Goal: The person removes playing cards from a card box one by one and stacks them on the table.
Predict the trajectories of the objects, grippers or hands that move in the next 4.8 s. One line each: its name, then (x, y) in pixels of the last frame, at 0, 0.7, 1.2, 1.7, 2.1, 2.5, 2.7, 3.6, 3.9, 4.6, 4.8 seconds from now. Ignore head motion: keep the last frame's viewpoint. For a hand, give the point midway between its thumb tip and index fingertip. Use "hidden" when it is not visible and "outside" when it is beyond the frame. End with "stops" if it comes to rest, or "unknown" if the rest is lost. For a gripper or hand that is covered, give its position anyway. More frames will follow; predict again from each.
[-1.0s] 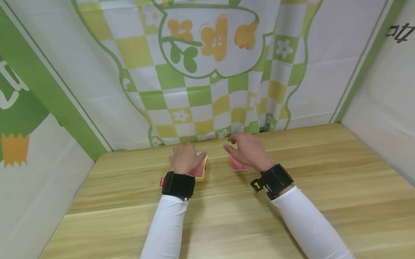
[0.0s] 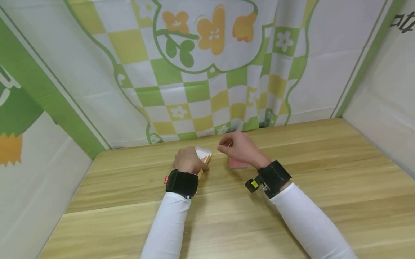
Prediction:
playing card box: (202, 159) (209, 152) (209, 150) (210, 151) (208, 152) (207, 151) (206, 152) stops
left hand: (196, 162) (203, 155) (205, 152) (210, 152) (207, 156) (205, 154) (205, 154) (202, 158) stops
right hand: (213, 147) (210, 146) (212, 150) (214, 151) (214, 153) (216, 151) (219, 150) (214, 155) stops

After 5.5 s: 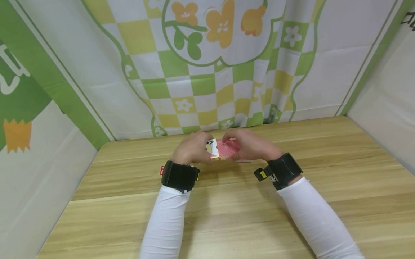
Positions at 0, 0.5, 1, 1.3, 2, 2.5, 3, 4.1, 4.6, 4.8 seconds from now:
red-backed playing card: (228, 148) (234, 142) (239, 134) (238, 141) (232, 147) (230, 148) (232, 147) (235, 153) stops
right hand: (221, 151) (229, 145) (234, 136) (234, 141) (233, 146) stops

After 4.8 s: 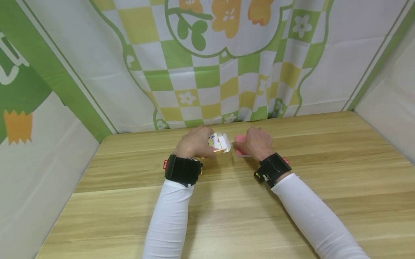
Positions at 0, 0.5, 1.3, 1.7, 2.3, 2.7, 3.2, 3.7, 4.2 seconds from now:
left hand: (207, 149) (207, 148) (211, 144) (213, 141) (211, 141) stops
right hand: (235, 143) (236, 140) (218, 141) (220, 143) (223, 143) (228, 142) (221, 141) (222, 143) (227, 144)

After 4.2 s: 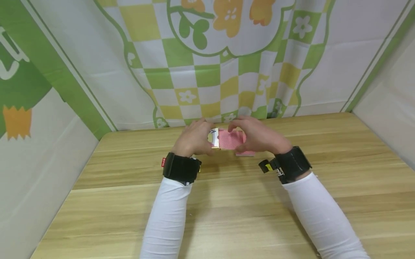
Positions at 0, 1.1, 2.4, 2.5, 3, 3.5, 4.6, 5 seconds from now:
red-backed playing card: (231, 140) (238, 137) (238, 137) (237, 137) (238, 139) (238, 139) (243, 147) (243, 147)
right hand: (226, 143) (232, 137) (233, 138) (234, 138) (233, 139) (234, 142) (234, 142) (226, 130)

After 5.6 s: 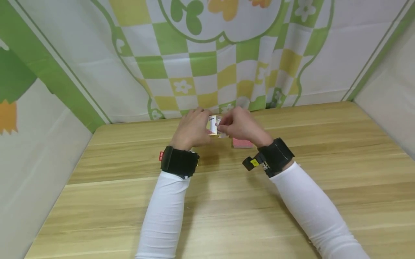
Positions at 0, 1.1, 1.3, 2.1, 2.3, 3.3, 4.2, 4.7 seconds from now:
red-backed playing card: hidden (222, 128) (223, 128) (224, 131) (228, 131) (237, 128) (237, 133) (237, 134)
right hand: (213, 129) (225, 130) (228, 129) (219, 136) (225, 136) (231, 130) (230, 136) (231, 136)

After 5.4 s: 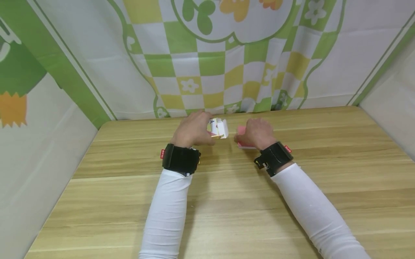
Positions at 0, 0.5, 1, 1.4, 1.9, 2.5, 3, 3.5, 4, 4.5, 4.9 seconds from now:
red-backed playing card: (244, 135) (249, 143) stops
red-backed playing card: hidden hidden hidden hidden hidden (227, 131) (229, 130) (230, 131) (232, 131) (232, 132) (239, 131)
right hand: (236, 138) (237, 131) (218, 128) (218, 132) (220, 134) (223, 135) (230, 132) (219, 132) (225, 132) (224, 135) (235, 135)

